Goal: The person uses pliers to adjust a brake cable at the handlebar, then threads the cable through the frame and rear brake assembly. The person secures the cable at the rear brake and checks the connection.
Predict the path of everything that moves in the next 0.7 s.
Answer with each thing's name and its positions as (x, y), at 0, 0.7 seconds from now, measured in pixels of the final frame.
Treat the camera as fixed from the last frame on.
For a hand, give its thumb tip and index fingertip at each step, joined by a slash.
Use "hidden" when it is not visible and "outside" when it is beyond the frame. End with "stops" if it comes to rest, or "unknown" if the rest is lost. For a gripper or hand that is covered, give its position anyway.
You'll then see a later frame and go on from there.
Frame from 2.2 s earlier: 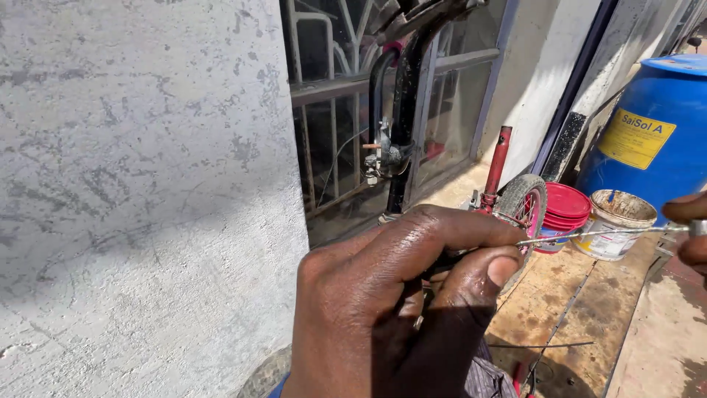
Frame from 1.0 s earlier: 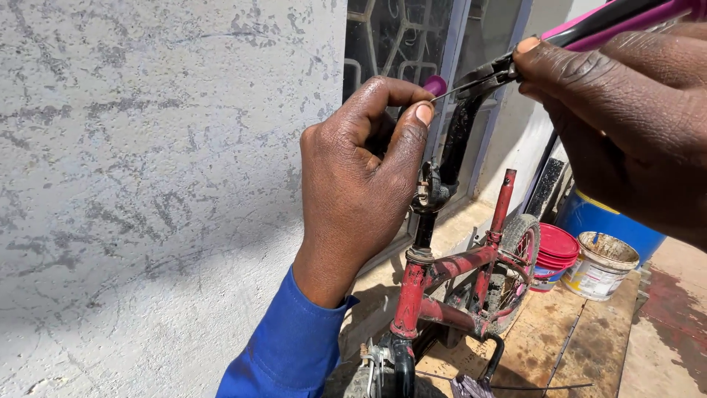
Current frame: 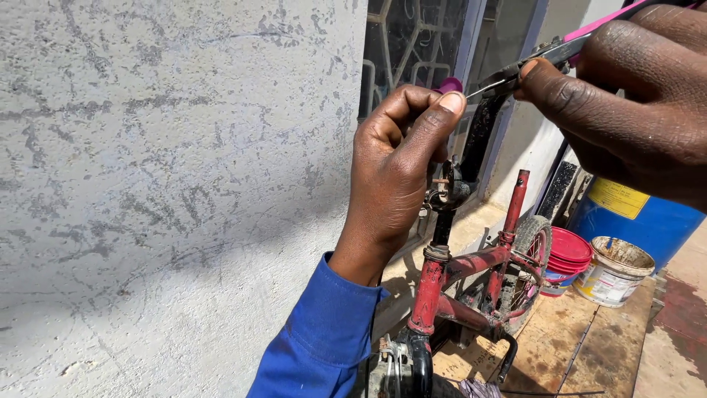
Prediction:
black brake cable with steel inner wire: (475, 93) (454, 95)
black brake lever: (547, 55) (524, 58)
left hand: (455, 101)/(448, 124) (440, 108)/(438, 128)
right hand: (545, 98)/(529, 74) (553, 31)/(568, 19)

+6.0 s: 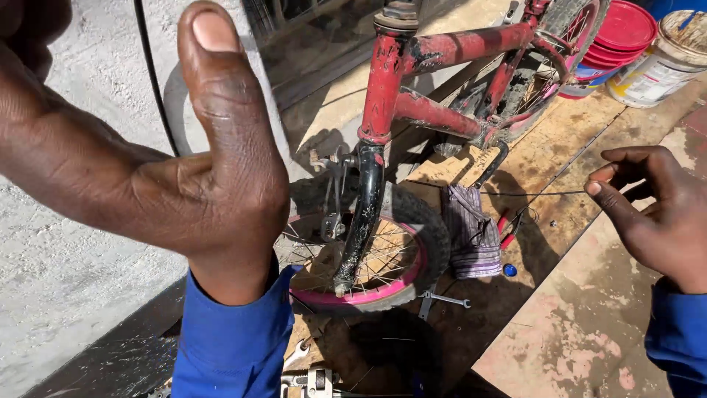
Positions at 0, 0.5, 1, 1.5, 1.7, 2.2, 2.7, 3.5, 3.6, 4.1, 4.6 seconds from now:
small metal barrel adjuster: hidden hidden hidden hidden (565, 218) (556, 212) (425, 263) (351, 229) (349, 203) hidden hidden
right hand: (590, 186)/(608, 161) (533, 231)/(544, 228) (554, 231)/(563, 227) (558, 223)/(557, 219) (566, 216)/(565, 215) (565, 215)/(564, 209) (440, 265)/(441, 256) (374, 228)/(367, 228) (369, 201)/(367, 199) unknown

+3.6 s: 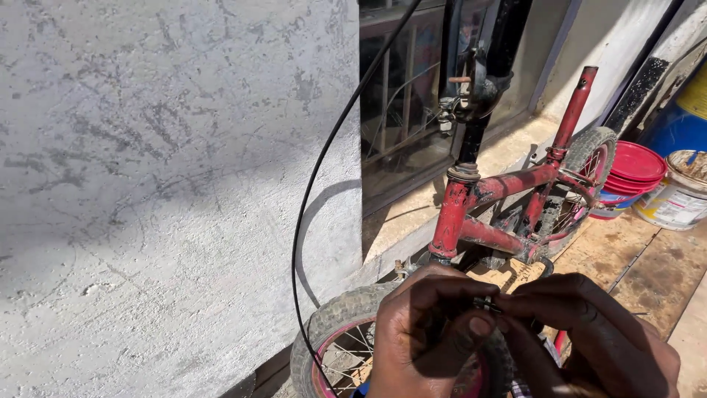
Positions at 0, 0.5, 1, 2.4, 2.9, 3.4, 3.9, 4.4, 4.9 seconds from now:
black brake cable with steel inner wire: (312, 177) (312, 177) (312, 177) (321, 164) (323, 167) (325, 167) (319, 174) stops
small metal barrel adjuster: (487, 304) (515, 104) (495, 13) outside outside outside outside outside outside
left hand: (487, 310)/(493, 291) (505, 132)/(513, 96) (489, 37)/(503, 17) outside outside outside (428, 7)/outside (435, 1)/outside outside
right hand: (497, 304)/(497, 302) (526, 102)/(544, 108) (504, 51)/(509, 39) outside outside outside outside outside outside

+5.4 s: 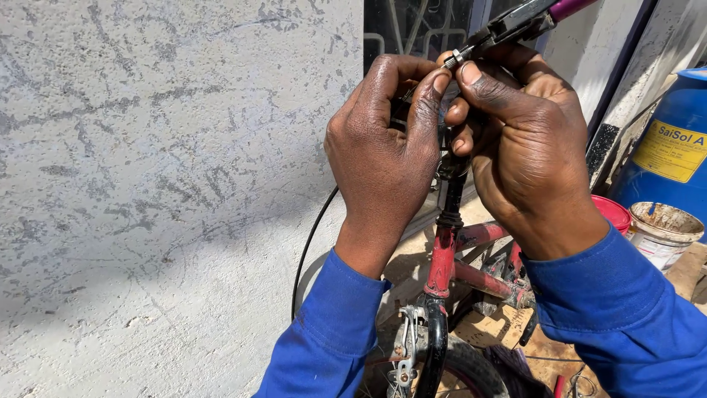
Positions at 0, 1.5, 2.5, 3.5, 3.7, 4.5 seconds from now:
black brake cable with steel inner wire: (325, 208) (326, 211) (358, 174) (291, 337) (293, 344) (292, 351)
small metal barrel adjuster: (456, 57) (435, 73) hidden hidden hidden hidden
left hand: (438, 75)/(432, 83) (424, 85)/(435, 71) (380, 141)/(361, 100) outside outside outside
right hand: (463, 72)/(465, 56) outside/(682, 3) (641, 97)/(643, 103) outside outside outside

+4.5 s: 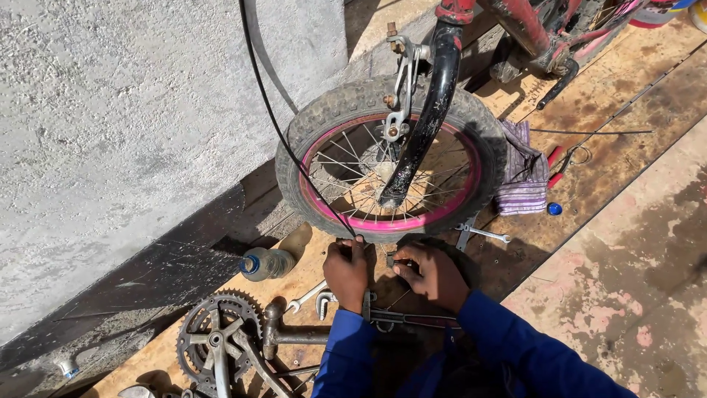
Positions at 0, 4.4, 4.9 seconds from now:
black brake cable with steel inner wire: (274, 122) hidden outside

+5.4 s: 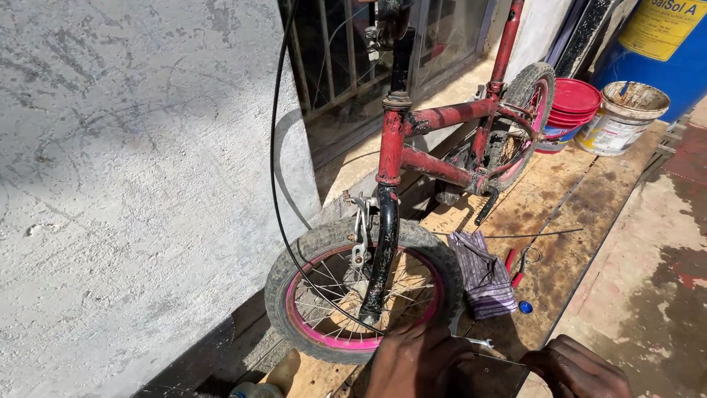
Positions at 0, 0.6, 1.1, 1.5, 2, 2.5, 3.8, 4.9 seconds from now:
black brake cable with steel inner wire: (276, 160) (275, 216) (285, 214) (304, 209) (306, 206) (312, 207) (355, 256) (322, 265)
right hand: (520, 370)/(518, 364) (536, 348)/(523, 341) (564, 368)/(555, 350) (561, 363)/(550, 358) (561, 375)/(550, 377) (578, 379)/(559, 376) (592, 286)/(600, 301) (536, 263)/(526, 271)

